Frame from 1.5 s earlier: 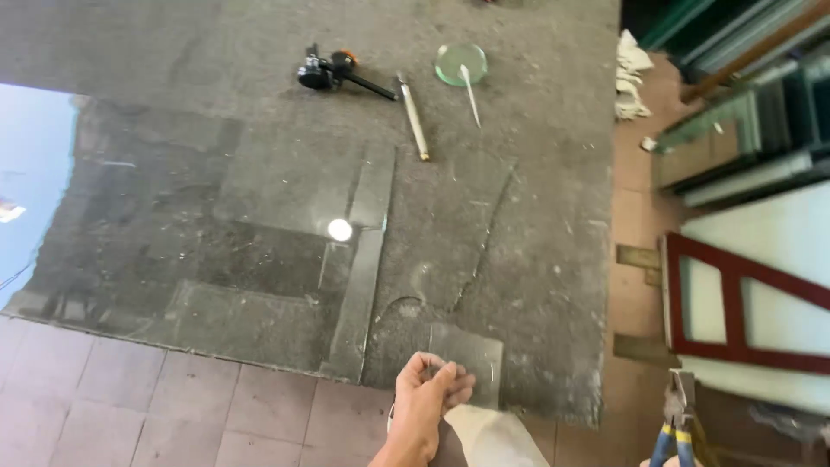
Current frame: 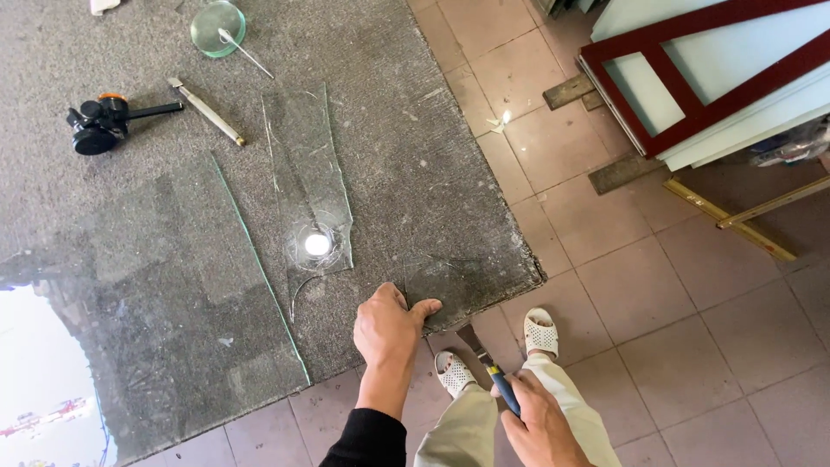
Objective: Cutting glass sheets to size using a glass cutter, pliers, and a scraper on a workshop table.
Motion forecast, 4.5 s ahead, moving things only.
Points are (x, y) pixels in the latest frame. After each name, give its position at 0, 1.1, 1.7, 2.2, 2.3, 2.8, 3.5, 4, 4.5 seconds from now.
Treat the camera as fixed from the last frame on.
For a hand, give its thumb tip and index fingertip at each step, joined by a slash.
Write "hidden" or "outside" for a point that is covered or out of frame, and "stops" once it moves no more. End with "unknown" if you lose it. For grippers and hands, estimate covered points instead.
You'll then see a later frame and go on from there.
blue-handled pliers: (490, 367) (490, 399) (479, 369) (476, 366) (476, 365) (476, 390) (488, 377) (531, 366) (510, 374)
small round-cut glass piece: (438, 288) (439, 298) (428, 300) (426, 300) (427, 300) (433, 307) (435, 300) (438, 305) (425, 301)
left hand: (439, 303)/(402, 313) (424, 302)/(418, 309) (420, 296)/(385, 273) (419, 294)/(385, 272) (422, 294)/(388, 272) (426, 304)/(393, 290) (427, 302)/(395, 305) (424, 331)/(427, 343) (420, 302)/(393, 311)
right hand: (515, 414)/(496, 398) (530, 441)/(506, 427) (518, 413)/(495, 401) (503, 396)/(500, 400) (500, 396)/(499, 398) (514, 425)/(505, 418) (521, 406)/(518, 406) (567, 408)/(539, 391) (546, 415)/(519, 403)

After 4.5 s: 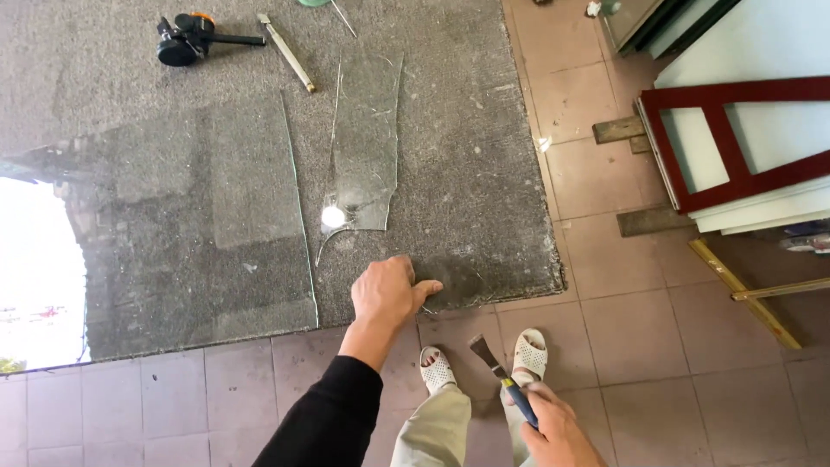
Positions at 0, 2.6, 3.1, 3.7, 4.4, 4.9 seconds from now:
blue-handled pliers: (503, 376) hidden hidden hidden (453, 175) (453, 175)
small round-cut glass piece: (445, 283) (288, 155) outside outside stops
white cotton swab stick: (342, 17) (342, 17) outside outside outside outside
left hand: (440, 283)/(412, 284) (247, 157)/(242, 165) outside outside (286, 327)/(261, 345) unknown

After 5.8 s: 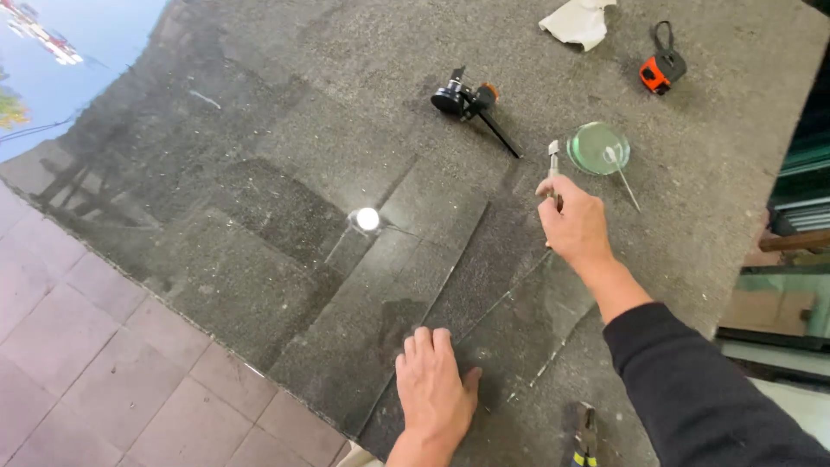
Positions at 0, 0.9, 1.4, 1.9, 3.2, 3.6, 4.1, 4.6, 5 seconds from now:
blue-handled pliers: (585, 438) (654, 368) (657, 318) stops
pen-style glass cutter: (554, 182) (706, 363) (714, 372) (668, 457) outside outside outside outside outside
long glass offcut strip: (512, 337) (516, 389) (517, 414) (499, 430) (491, 431) (490, 433) (493, 434) (492, 436) (485, 447)
left hand: (476, 375)/(448, 351) (468, 446)/(445, 434) outside outside outside outside outside outside outside
right hand: (554, 214)/(546, 205) (638, 393)/(666, 382) (666, 416)/(689, 359) (626, 452)/(617, 450) outside outside outside outside outside

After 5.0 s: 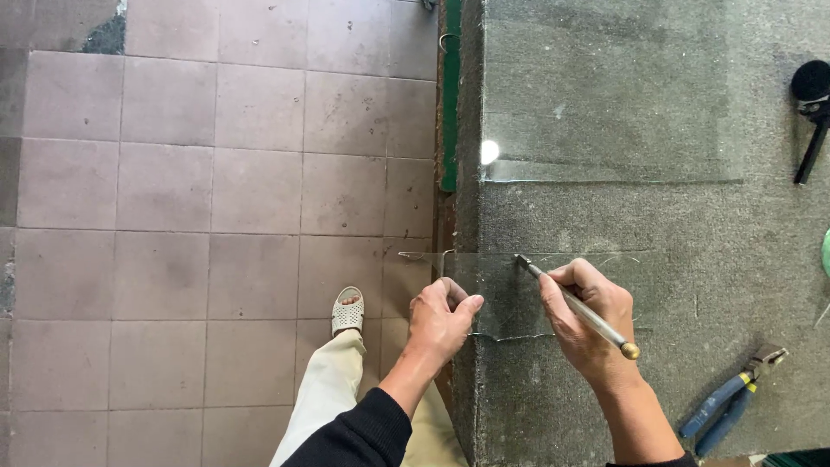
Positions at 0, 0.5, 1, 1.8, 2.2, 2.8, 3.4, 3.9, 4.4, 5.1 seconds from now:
blue-handled pliers: (734, 396) (734, 396) (734, 396) (734, 396) (734, 396) (734, 396) (734, 396) (734, 396) (734, 396) outside
pen-style glass cutter: (576, 305) (565, 309) (574, 328) (577, 326) (649, 427) outside outside (728, 420) (702, 309) (702, 309)
long glass offcut strip: (551, 293) (552, 293) (558, 293) (559, 300) (576, 301) stops
small glass piece with pointed corner: hidden hidden hidden (459, 295) (624, 418) (658, 431) (641, 413) (602, 421) (621, 415) (601, 421)
left hand: (474, 299)/(466, 305) (475, 300)/(467, 304) (475, 296)/(470, 301) (452, 296)/(447, 310) (604, 423)/(597, 423) (626, 408)/(625, 406) (603, 401)/(612, 403) (566, 403)/(574, 409) (596, 414)/(597, 422) (591, 425)/(567, 390)
right hand: (548, 280)/(549, 283) (536, 279)/(542, 291) (543, 303)/(549, 321) (594, 342)/(582, 285) (662, 398)/(621, 385) outside outside (785, 401)/(751, 435) (721, 381)/(774, 399) outside

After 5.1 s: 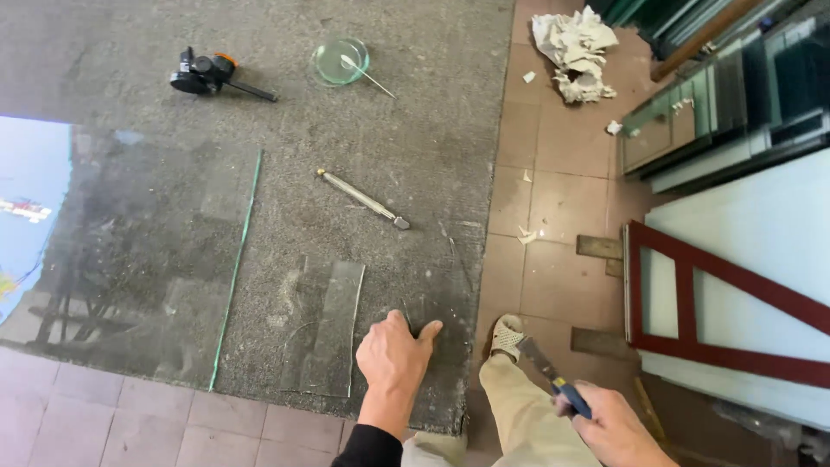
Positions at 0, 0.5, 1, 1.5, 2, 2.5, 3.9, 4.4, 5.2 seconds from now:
blue-handled pliers: (554, 377) (521, 359) (516, 352) (516, 352) (533, 373) (519, 342) (584, 381) (523, 344) (525, 350)
small glass piece with pointed corner: (438, 311) (450, 317) (452, 319) (454, 321) (450, 336) (446, 321) (442, 329) stops
left hand: (437, 324)/(405, 339) (449, 323)/(416, 327) (449, 322)/(416, 328) (452, 323)/(417, 327) (441, 317)/(436, 316) (443, 309)/(403, 286) (439, 313)/(437, 314) (447, 308)/(405, 280) (452, 310)/(412, 294)
right hand: (576, 412)/(564, 413) (560, 391)/(548, 394) (557, 379)/(552, 379) (561, 378)/(551, 382) (574, 399)/(555, 395) (564, 366)/(556, 368) (602, 416)/(591, 402) (561, 364)/(555, 368) (562, 367)/(559, 374)

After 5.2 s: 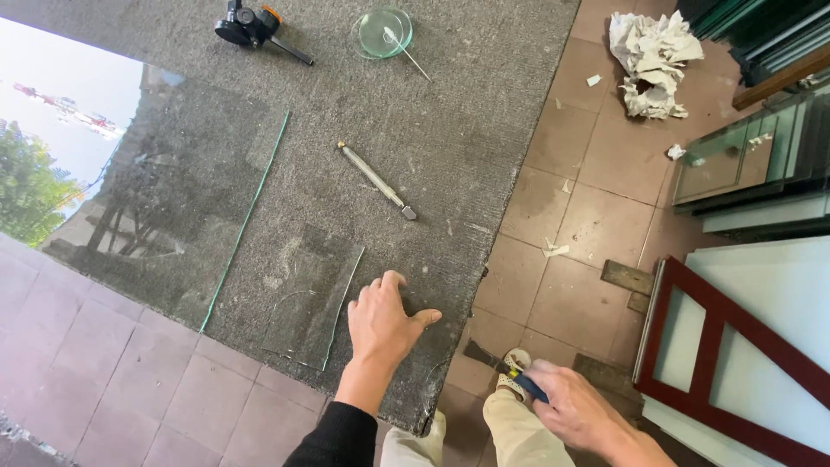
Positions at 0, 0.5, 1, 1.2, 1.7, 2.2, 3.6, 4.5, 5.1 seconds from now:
blue-handled pliers: (506, 370) (503, 394) (501, 370) (501, 367) (501, 367) (538, 364) (429, 156) stops
pen-style glass cutter: (376, 180) (376, 180) (376, 180) (376, 180) (376, 180) (376, 180) (483, 264) (483, 339) (464, 342)
small glass piece with pointed corner: (421, 335) (427, 334) (429, 328) (428, 330) (431, 330) (428, 332) (387, 307) (404, 305) (400, 305)
left hand: (438, 312)/(402, 287) (425, 320)/(423, 318) (436, 315)/(396, 287) (435, 315)/(396, 287) (435, 317)/(397, 289) (443, 327)/(398, 297) (385, 331)/(394, 324) (396, 309)/(364, 312) (397, 308)/(364, 310)
right hand: (539, 397)/(535, 402) (539, 428)/(512, 419) (533, 408)/(514, 401) (532, 401)/(524, 404) (533, 399)/(528, 400) (564, 407)/(560, 394) (445, 268)/(438, 269) (447, 334)/(441, 326) (432, 331)/(438, 342)

